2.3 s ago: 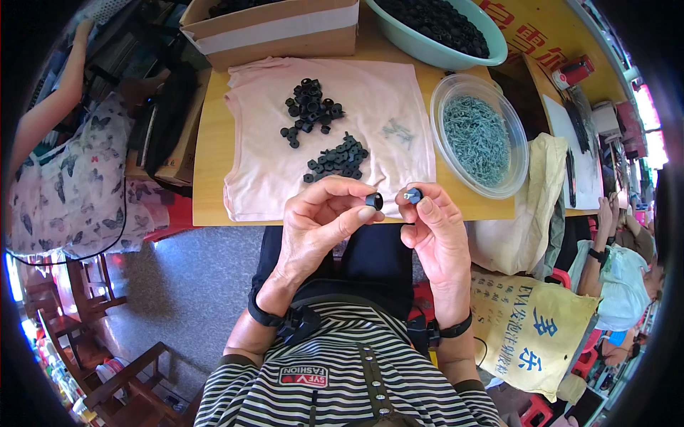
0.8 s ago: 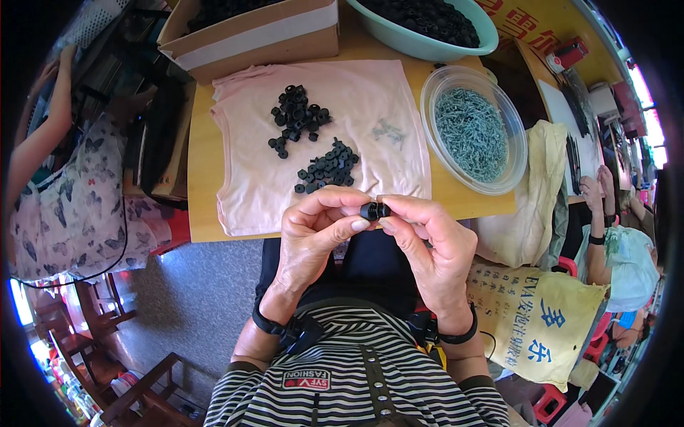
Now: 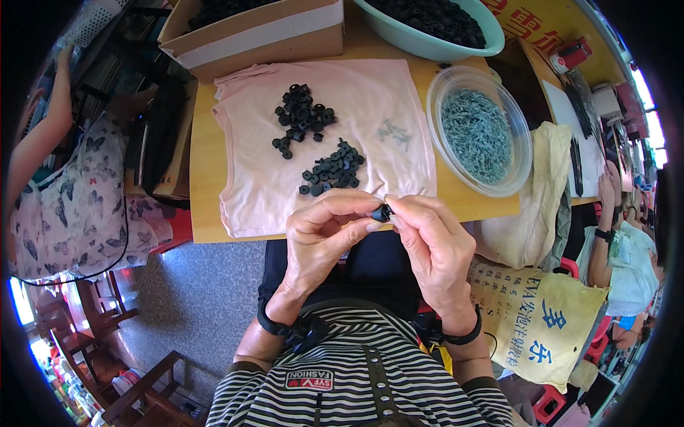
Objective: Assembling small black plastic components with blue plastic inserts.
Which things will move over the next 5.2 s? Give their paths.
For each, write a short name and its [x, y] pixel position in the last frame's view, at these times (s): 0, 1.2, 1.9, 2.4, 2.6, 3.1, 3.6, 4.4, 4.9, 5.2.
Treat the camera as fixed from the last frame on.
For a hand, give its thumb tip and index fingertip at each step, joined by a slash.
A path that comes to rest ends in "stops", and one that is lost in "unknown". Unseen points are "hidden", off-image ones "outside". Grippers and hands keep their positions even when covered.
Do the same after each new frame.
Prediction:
black plastic cap: [378, 213] [380, 199] hidden hidden hidden hidden hidden hidden hidden hidden
black plastic disc with hole: [317, 137] [317, 137] [317, 137] [317, 137] [319, 135] [389, 187] [394, 187] [393, 190] [412, 202] [402, 212]
small bluish pin: hidden hidden hidden hidden hidden hidden hidden [373, 137] [401, 206] [395, 213]
left hand: [371, 227]/[372, 202] [375, 214]/[372, 197] [278, 157]/[280, 142] [299, 168]/[301, 149] [292, 172]/[293, 153] [348, 147]/[349, 136] [374, 143]/[377, 137] [366, 144]/[363, 138] [389, 213]/[386, 209] [388, 221]/[384, 216]
right hand: [400, 222]/[396, 198] [384, 207]/[385, 189] [417, 69]/[419, 53] [331, 146]/[331, 134] [332, 142]/[333, 134] [398, 194]/[401, 186] [392, 195]/[392, 185] [395, 197]/[393, 188] [421, 205]/[403, 191] [415, 214]/[399, 199]

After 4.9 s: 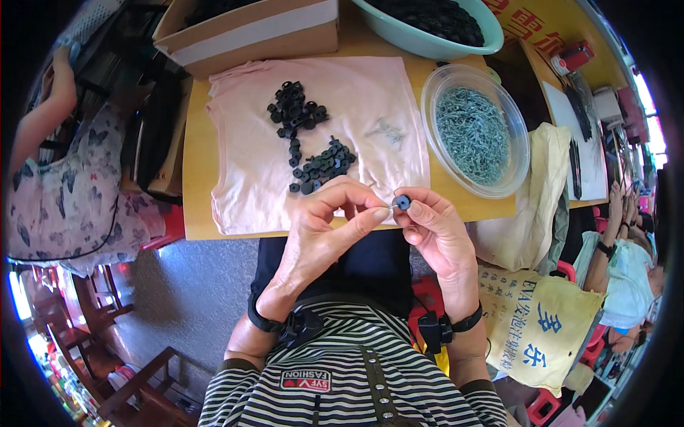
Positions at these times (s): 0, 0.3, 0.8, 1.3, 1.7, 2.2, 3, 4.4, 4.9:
black plastic disc with hole: [402, 202] [392, 212] [379, 219] [374, 200] [371, 201] [371, 200] [412, 206] [372, 285] [359, 297]
small bluish pin: [391, 206] [385, 213] [374, 217] [366, 201] [363, 203] [362, 201] [407, 205] hidden hidden
black plastic cap: hidden hidden hidden hidden [311, 138] [317, 144] [369, 205] [363, 267] [356, 276]
left hand: [379, 213]/[376, 209] [377, 221]/[374, 216] [363, 228]/[364, 214] [298, 135]/[289, 123] [313, 148]/[306, 140] [317, 156]/[314, 131] [361, 219]/[361, 193] [351, 278]/[352, 254] [349, 287]/[348, 269]
right hand: [412, 205]/[394, 191] [405, 214]/[389, 199] [387, 224]/[381, 210] [381, 204]/[377, 195] [381, 207]/[373, 197] [379, 209]/[370, 197] [424, 209]/[408, 191] [377, 286]/[387, 273] [379, 291]/[373, 282]

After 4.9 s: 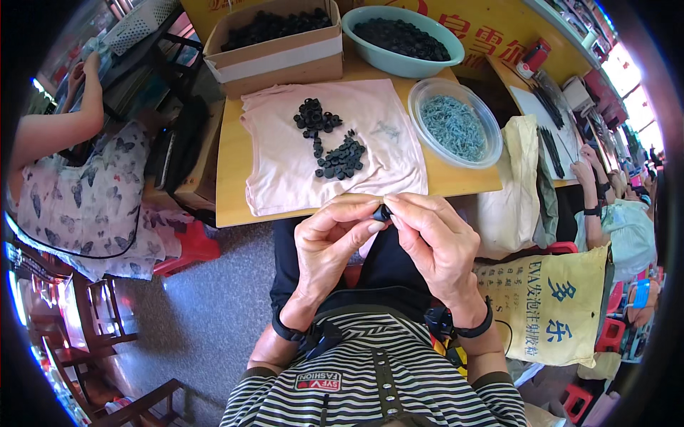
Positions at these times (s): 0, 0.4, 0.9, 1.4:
black plastic cap: [379, 215] [384, 210] [383, 203] [402, 110]
left hand: [374, 229]/[373, 207] [379, 227]/[377, 206] [379, 217]/[375, 201] [342, 171]/[340, 157]
right hand: [400, 223]/[396, 199] [397, 225]/[395, 194] [391, 213]/[391, 188] [404, 118]/[406, 107]

